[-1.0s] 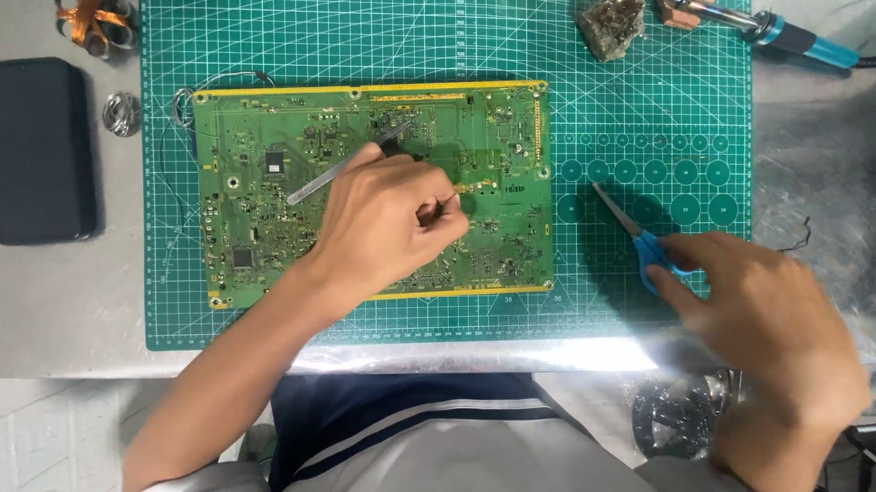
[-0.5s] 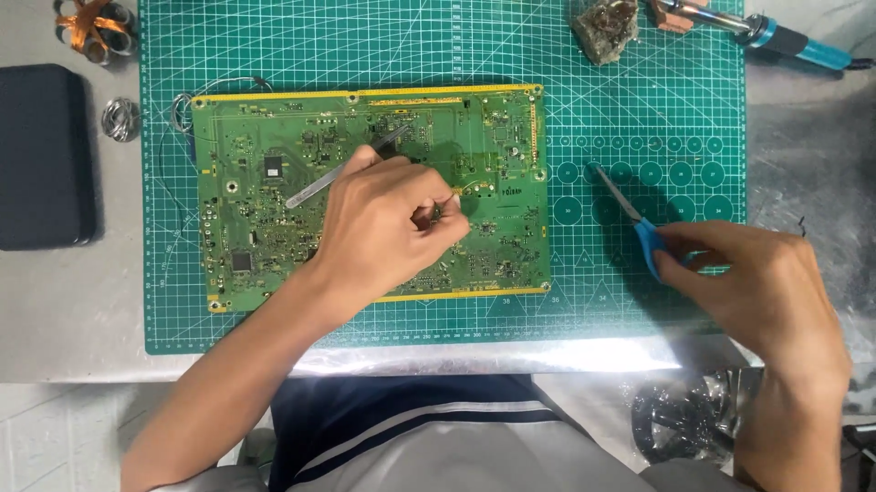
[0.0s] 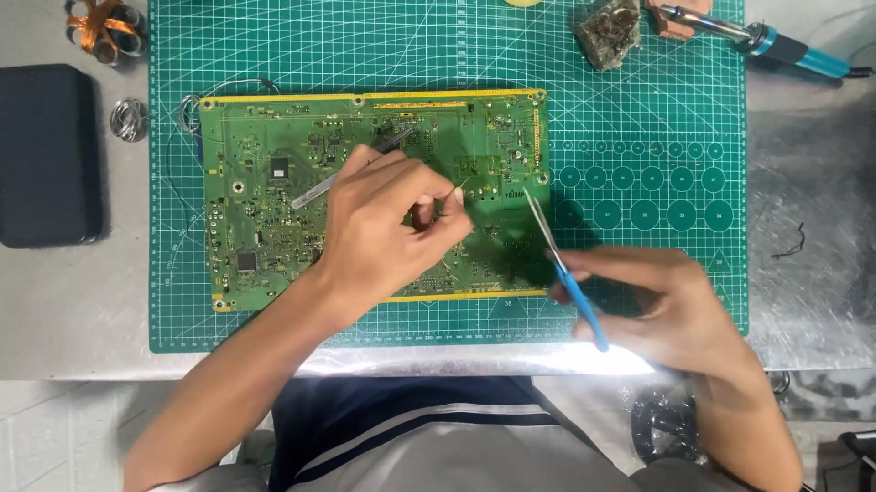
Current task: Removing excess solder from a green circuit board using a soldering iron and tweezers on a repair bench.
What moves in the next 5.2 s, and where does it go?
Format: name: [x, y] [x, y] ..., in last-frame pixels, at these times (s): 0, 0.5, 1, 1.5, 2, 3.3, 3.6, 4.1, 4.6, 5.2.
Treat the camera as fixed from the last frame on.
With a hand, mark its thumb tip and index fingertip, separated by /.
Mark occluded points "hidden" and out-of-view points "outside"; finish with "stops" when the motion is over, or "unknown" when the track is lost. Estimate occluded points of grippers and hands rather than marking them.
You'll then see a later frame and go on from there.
blue-handled scissors: [565, 275] [518, 236] [510, 233] [507, 239] [512, 246] [640, 234] stops
metal tweezers: [344, 172] [344, 172] [344, 172] [344, 172] [344, 172] [382, 139] [414, 159] [453, 175] [440, 163] [435, 160]
thin strip of yellowish tape: [461, 187] [466, 194] [468, 200] [462, 204] [463, 214] hidden hidden hidden hidden hidden
left hand: [446, 190]/[443, 212] [452, 198]/[441, 225] [457, 203]/[441, 229] [447, 211]/[436, 234] [449, 224]/[438, 237] [381, 147]/[370, 148] [441, 167]/[432, 129] [447, 176]/[462, 165] [428, 170]/[439, 152] [426, 167]/[431, 147]
right hand: [571, 336]/[560, 248] [508, 282]/[507, 250] [500, 277]/[503, 252] [500, 279]/[502, 268] [503, 281]/[511, 292] [652, 256]/[650, 220] [584, 238]/[579, 215] [488, 208]/[487, 211] [497, 209]/[502, 206] [485, 198]/[496, 209]

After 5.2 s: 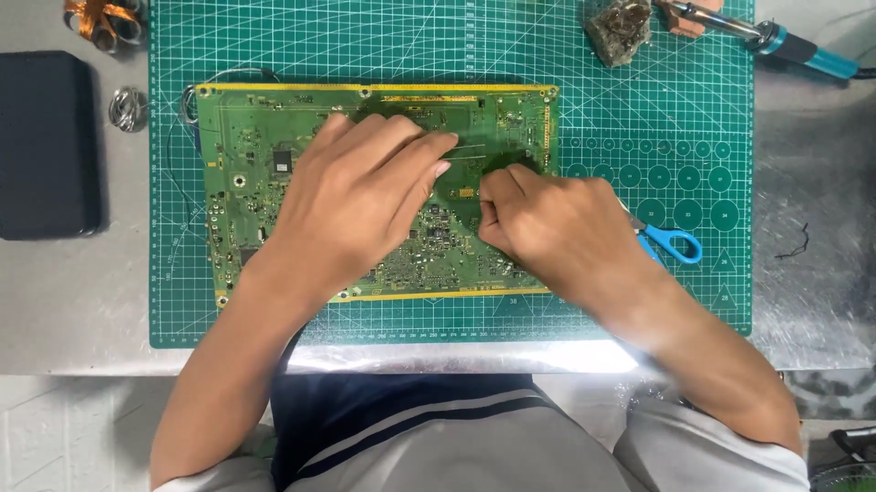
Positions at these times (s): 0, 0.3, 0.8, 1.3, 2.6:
metal tweezers: [448, 154] [447, 161] [460, 186] [468, 191] [480, 200]
left hand: [439, 162]/[443, 141] [437, 171]/[441, 152] [420, 176]/[449, 176] [448, 180]/[461, 184] [463, 183]/[456, 209]
right hand: [495, 194]/[506, 206] [498, 213]/[515, 215] [604, 168]/[602, 174] [630, 162]/[639, 163] [588, 192]/[595, 181]

